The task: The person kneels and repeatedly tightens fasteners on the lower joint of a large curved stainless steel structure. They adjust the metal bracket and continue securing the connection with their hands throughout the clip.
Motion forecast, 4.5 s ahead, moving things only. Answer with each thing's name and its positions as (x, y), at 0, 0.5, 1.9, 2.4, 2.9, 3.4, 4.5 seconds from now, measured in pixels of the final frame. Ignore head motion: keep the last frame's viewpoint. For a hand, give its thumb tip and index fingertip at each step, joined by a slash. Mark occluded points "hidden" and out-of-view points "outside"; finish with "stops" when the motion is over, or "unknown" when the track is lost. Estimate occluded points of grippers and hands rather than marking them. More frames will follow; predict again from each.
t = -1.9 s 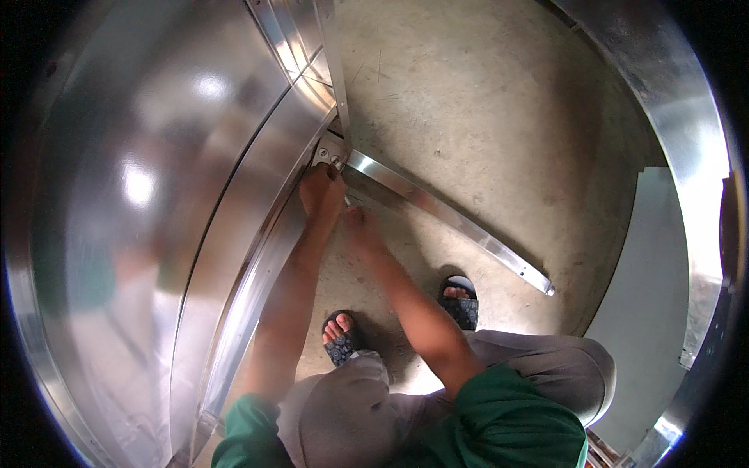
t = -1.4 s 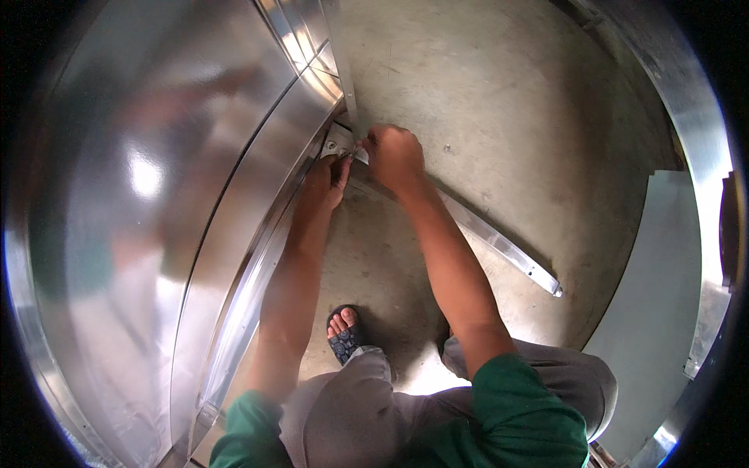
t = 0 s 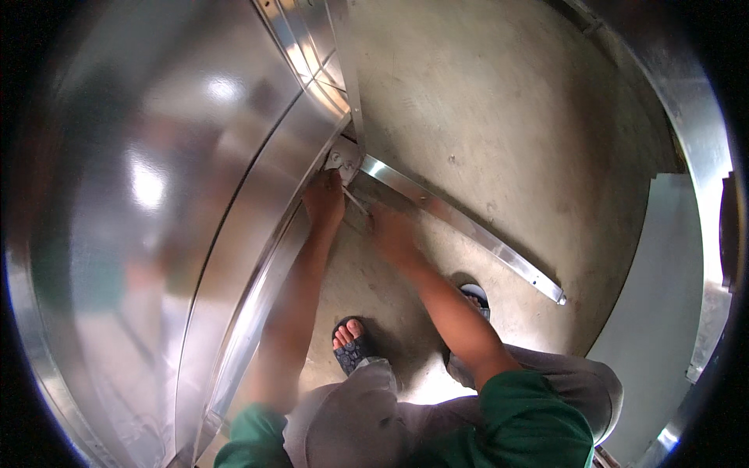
small silver wrench: (356, 201) (347, 212) (335, 227) (349, 205) (355, 200) (362, 194) (356, 166)
right hand: (368, 218)/(373, 214) (354, 224)/(360, 223) (339, 220)/(332, 229) (352, 217)/(353, 216) (334, 221)/(330, 228) (369, 204)/(374, 205) (370, 145)/(369, 148)

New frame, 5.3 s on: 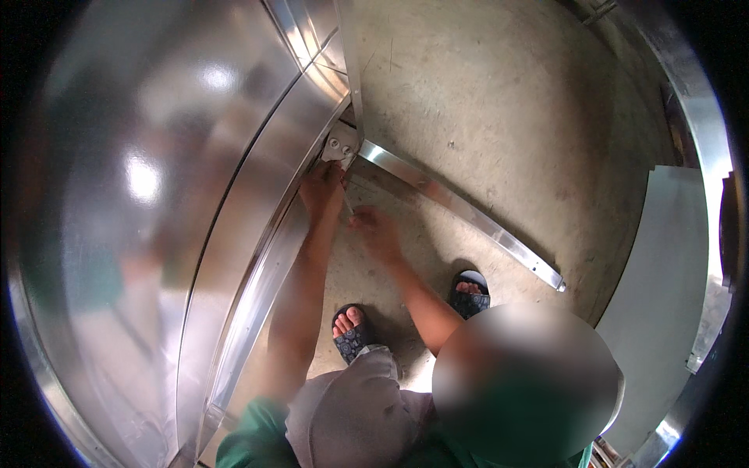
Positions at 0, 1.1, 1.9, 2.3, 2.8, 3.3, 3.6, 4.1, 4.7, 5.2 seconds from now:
small silver wrench: (348, 202) (357, 197) (362, 171) (350, 201) (354, 202) (359, 204) (369, 167) (361, 148) (349, 196) (356, 181)
left hand: (334, 164)/(339, 164) (345, 159)/(341, 166) (333, 152)/(338, 156) (342, 156)/(340, 161) (342, 158)/(336, 163) (346, 157)/(342, 167) (343, 151)/(342, 162) (338, 154)/(341, 157) (337, 161)/(337, 166) (340, 160)/(336, 163)
right hand: (354, 218)/(356, 212) (360, 203)/(362, 203) (376, 179)/(385, 174) (350, 206)/(353, 206) (326, 206)/(331, 206) (352, 207)/(355, 207) (383, 168)/(386, 171) (376, 137)/(383, 135) (355, 206)/(359, 205) (341, 207)/(343, 207)

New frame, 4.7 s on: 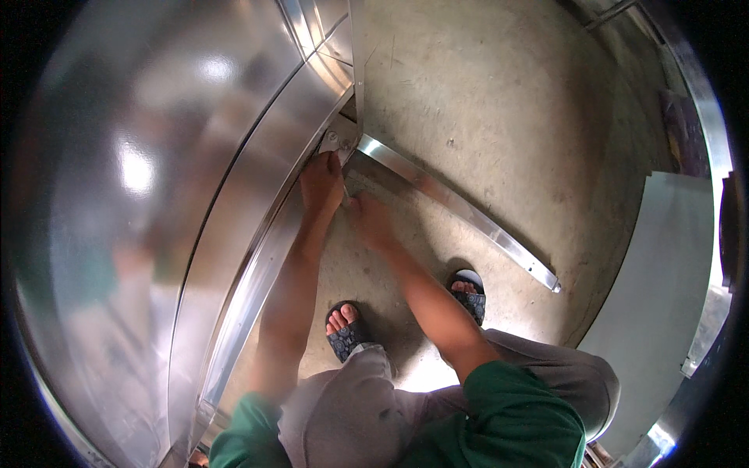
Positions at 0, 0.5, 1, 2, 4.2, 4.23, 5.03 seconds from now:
small silver wrench: (346, 192) (354, 176) (364, 158) hidden hidden hidden (361, 148)
right hand: (352, 202)/(356, 201) (337, 202)/(340, 202) (375, 163)/(382, 165) (343, 199)/(344, 199) (338, 205)/(338, 205) (337, 204)/(337, 204) (377, 149)/(384, 147)

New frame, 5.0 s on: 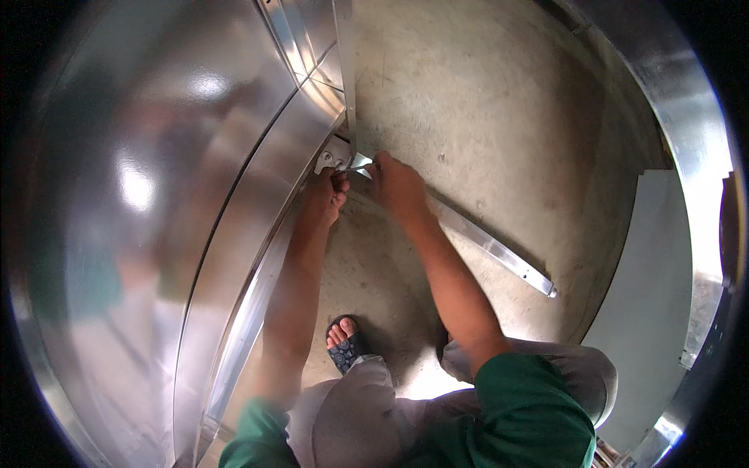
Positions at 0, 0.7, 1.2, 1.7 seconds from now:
small silver wrench: (355, 167) (361, 181) (341, 207) (341, 217)
right hand: (369, 167)/(377, 165) (373, 179)/(378, 184) (351, 222)/(353, 221) (338, 225)/(342, 227)

